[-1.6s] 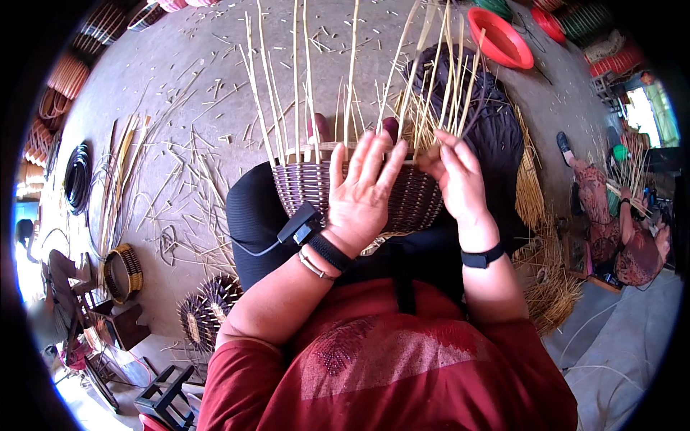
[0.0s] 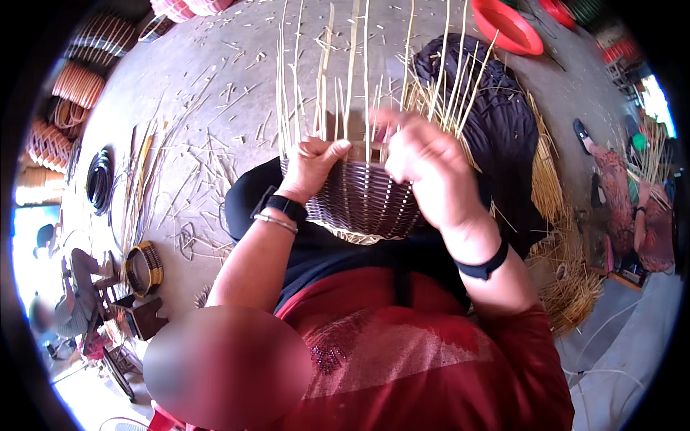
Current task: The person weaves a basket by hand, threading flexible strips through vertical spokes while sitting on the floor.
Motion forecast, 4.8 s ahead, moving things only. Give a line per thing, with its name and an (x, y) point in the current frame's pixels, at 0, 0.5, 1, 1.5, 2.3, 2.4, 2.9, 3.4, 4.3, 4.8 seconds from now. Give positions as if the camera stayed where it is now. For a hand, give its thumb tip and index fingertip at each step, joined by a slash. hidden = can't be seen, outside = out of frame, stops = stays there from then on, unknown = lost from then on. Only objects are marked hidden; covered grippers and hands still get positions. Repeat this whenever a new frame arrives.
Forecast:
dark wicker basket with pale spokes: (351, 192) (357, 188) (362, 186) (365, 181) (364, 190) (363, 193) (362, 187) (360, 183) (360, 190) (352, 185)
dark brown weaving strip: hidden (433, 60) (434, 59) (444, 52) (464, 37) (429, 44) (434, 34) (428, 47) (397, 62) (357, 52)
left hand: (356, 154)/(352, 168) (395, 179)/(383, 143) (408, 186)/(401, 153) (431, 192)/(433, 169) (350, 180)/(331, 147) (349, 177)/(329, 134) (406, 195)/(402, 172) (437, 189)/(439, 175) (337, 178)/(332, 173) (385, 187)/(379, 165)
right hand: (442, 126)/(408, 111) (456, 125)/(436, 128) (467, 134)/(476, 104) (456, 127)/(472, 94) (463, 127)/(434, 120) (459, 126)/(428, 121) (427, 99)/(451, 62) (449, 114)/(448, 97) (418, 133)/(398, 133) (375, 99)/(379, 72)

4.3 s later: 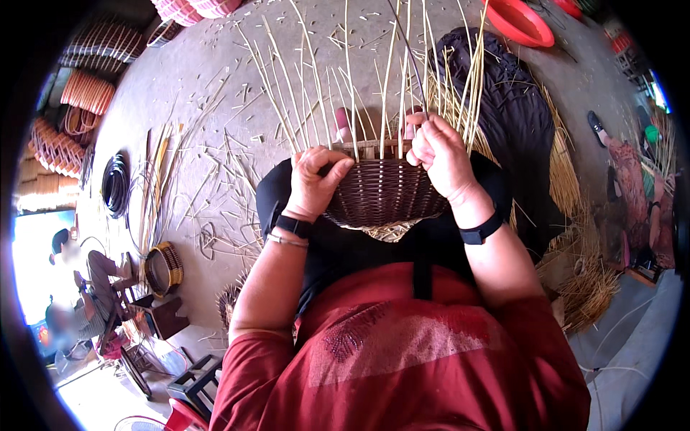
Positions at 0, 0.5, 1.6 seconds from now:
dark brown weaving strip: (412, 59) (371, 50) (479, 85)
left hand: (357, 176)/(353, 171) (406, 184)/(399, 162) (447, 163)/(429, 154)
right hand: (436, 130)/(417, 130) (392, 97)/(394, 70) (506, 120)/(484, 103)

